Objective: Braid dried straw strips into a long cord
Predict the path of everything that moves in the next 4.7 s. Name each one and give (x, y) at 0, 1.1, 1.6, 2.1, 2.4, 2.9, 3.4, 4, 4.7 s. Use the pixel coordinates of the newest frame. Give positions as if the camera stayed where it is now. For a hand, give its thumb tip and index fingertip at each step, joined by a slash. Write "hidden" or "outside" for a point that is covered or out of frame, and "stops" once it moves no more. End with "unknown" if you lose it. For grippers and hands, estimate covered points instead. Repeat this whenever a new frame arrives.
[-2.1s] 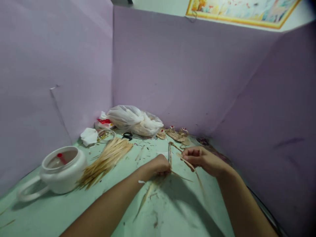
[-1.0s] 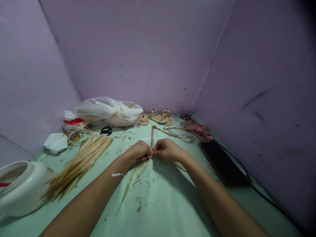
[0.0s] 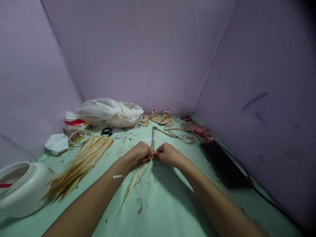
dried straw strip: hidden (170, 177) (171, 178) (170, 185) hidden hidden hidden hidden hidden
right hand: (156, 155)/(159, 161) (153, 155)/(156, 155) (155, 155)/(156, 157) (154, 155)/(157, 158) (155, 154)/(157, 158) (154, 152)/(155, 156) (157, 155)/(156, 160) (156, 154)/(159, 157) (152, 151)/(155, 152)

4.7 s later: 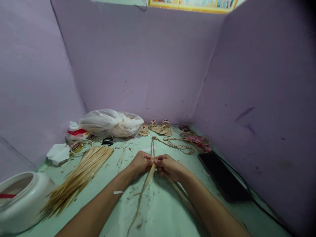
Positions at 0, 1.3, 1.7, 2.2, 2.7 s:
left hand: (156, 163)/(155, 166) (153, 161)/(152, 164) (156, 166)/(156, 169) (153, 169)/(153, 169) (153, 168)/(151, 168)
right hand: (152, 162)/(154, 163) (157, 166)/(156, 166) (156, 168)/(155, 167) (160, 171)/(159, 171) (157, 165)/(157, 167)

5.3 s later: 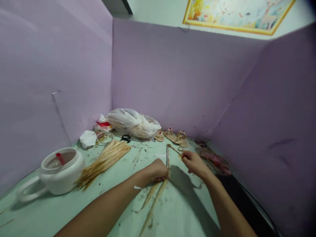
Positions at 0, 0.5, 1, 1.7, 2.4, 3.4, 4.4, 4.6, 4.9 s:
dried straw strip: (187, 161) (185, 174) (181, 179) (188, 208) (201, 204) hidden hidden hidden hidden
left hand: (167, 178)/(166, 176) (173, 175)/(168, 175) (172, 173)/(169, 174) (171, 173)/(169, 175) (169, 174)/(168, 176) (175, 188)/(175, 186) (167, 174)/(168, 176) (168, 173)/(169, 176) (168, 172)/(168, 175)
right hand: (184, 156)/(184, 161) (180, 171)/(182, 171) (180, 177)/(177, 176) (174, 178)/(174, 175) (172, 175)/(172, 175) (172, 177)/(171, 175) (170, 174)/(171, 177) (172, 172)/(172, 175) (171, 173)/(172, 173)

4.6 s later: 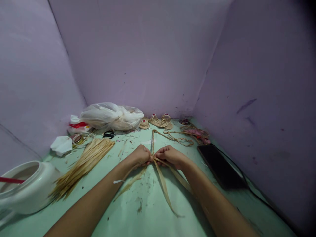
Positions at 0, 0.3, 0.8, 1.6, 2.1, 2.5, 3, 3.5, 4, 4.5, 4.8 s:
braided straw cord: (152, 151) (153, 151) (153, 149) (153, 148) (152, 152) (154, 145) (152, 152) (151, 152) (152, 150) (152, 151) (153, 152)

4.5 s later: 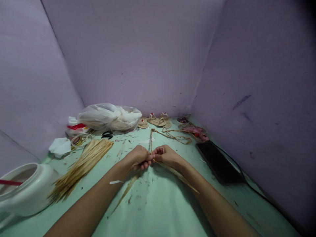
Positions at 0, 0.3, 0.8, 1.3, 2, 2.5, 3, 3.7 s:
left hand: (156, 158)/(152, 163) (152, 162)/(153, 166) (154, 162)/(153, 164) (152, 163)/(149, 164) (149, 165)/(148, 166) unknown
right hand: (151, 159)/(153, 159) (156, 160)/(155, 162) (159, 163)/(159, 164) (152, 169)/(151, 168) (154, 162)/(155, 162) (155, 162)/(154, 161) (156, 164)/(154, 163) (155, 164)/(152, 164)

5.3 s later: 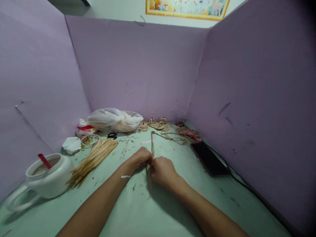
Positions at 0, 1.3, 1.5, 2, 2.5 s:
braided straw cord: (153, 153) (155, 150) (154, 150) (155, 148) (157, 148)
right hand: (153, 167)/(153, 167) (152, 132)/(156, 134) (153, 133)/(156, 135) (153, 131)/(154, 133) (153, 132)/(154, 131)

